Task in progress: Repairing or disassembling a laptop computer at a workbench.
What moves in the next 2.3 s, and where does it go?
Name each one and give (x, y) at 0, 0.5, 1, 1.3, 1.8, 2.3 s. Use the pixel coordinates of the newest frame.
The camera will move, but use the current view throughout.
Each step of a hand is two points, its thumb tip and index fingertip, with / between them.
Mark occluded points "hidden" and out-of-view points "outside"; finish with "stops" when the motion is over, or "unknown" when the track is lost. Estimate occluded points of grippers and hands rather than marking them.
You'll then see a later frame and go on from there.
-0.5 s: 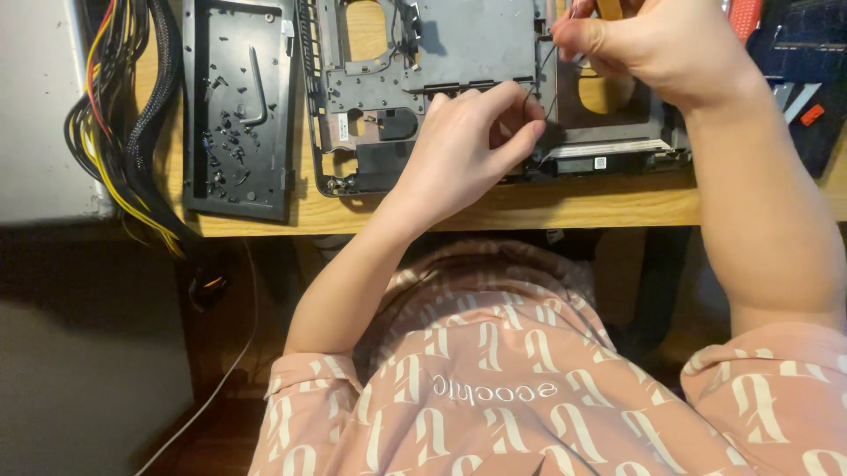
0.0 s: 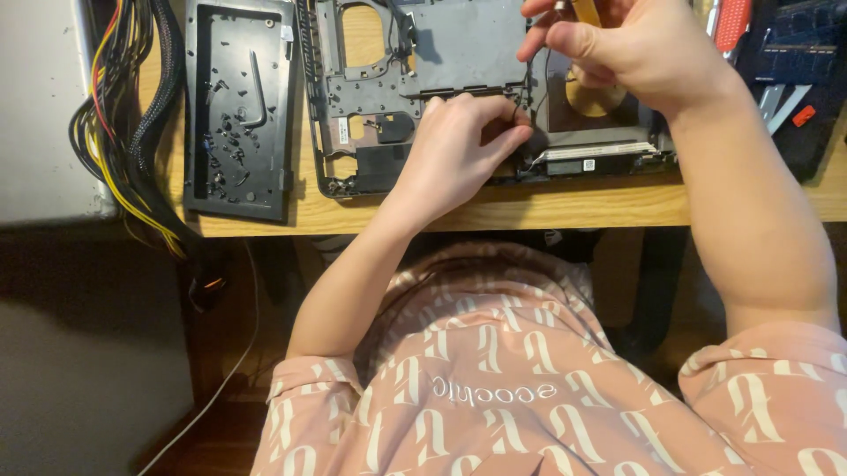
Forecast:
thin black cable: (544, 66) (534, 63) (538, 60) (549, 64) (536, 54) (524, 54)
left hand: (531, 132)/(519, 133) (532, 128)/(523, 130) (530, 129)/(522, 131) (530, 130)/(521, 130) (529, 128)/(522, 111) (535, 131)/(528, 121)
right hand: (552, 31)/(536, 15) (587, 15)/(573, 23) (602, 21)/(588, 27) (606, 15)/(604, 34) (628, 15)/(648, 33) (635, 36)/(641, 36)

